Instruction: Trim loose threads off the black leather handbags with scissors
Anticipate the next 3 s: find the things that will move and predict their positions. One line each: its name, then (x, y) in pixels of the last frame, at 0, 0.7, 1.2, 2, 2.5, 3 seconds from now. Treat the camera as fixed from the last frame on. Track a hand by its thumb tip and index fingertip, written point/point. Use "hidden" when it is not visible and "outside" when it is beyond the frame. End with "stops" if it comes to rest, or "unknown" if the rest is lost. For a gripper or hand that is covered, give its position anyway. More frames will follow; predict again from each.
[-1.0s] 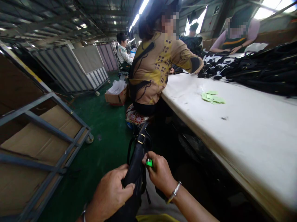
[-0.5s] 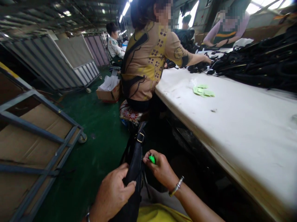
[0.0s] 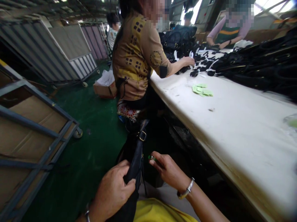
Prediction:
black leather handbag: (131, 176) (132, 174) (132, 175) (131, 176) (122, 177) (108, 169)
small green lighter: (152, 158) (152, 158) (149, 159) (154, 154) (155, 153) (151, 165)
left hand: (131, 177)/(134, 179) (133, 178)/(134, 181) (133, 179)/(133, 182) (130, 179)/(129, 183) (119, 183)/(125, 179) (67, 180)/(70, 169)
right hand: (150, 161)/(155, 166) (149, 157)/(149, 159) (150, 152)/(147, 148) (155, 147)/(150, 149) (150, 156)/(148, 151) (146, 156)/(147, 162)

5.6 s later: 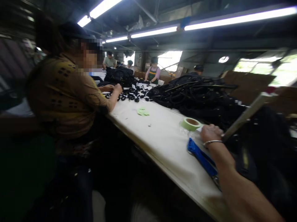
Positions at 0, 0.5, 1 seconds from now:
right hand: (209, 129)/(208, 130) (111, 168)/(108, 161) (106, 162)/(110, 165)

